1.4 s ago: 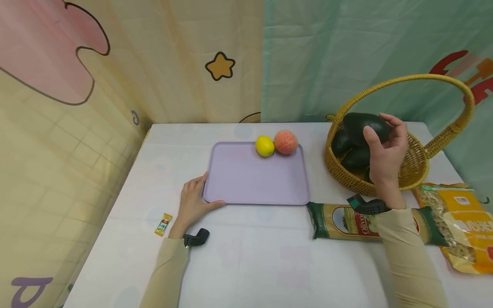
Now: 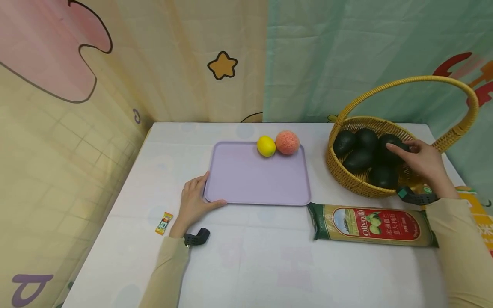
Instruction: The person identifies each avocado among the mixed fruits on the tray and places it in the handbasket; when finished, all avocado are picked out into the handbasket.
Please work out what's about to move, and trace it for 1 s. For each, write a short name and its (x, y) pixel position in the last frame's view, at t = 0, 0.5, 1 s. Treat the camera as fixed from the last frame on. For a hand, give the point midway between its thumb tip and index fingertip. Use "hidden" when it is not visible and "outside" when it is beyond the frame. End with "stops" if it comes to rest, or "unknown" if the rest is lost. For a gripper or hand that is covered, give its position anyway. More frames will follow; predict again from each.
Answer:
dark green avocado: (395, 152) (391, 161) (391, 164)
right hand: (400, 145) (398, 152) (402, 158)

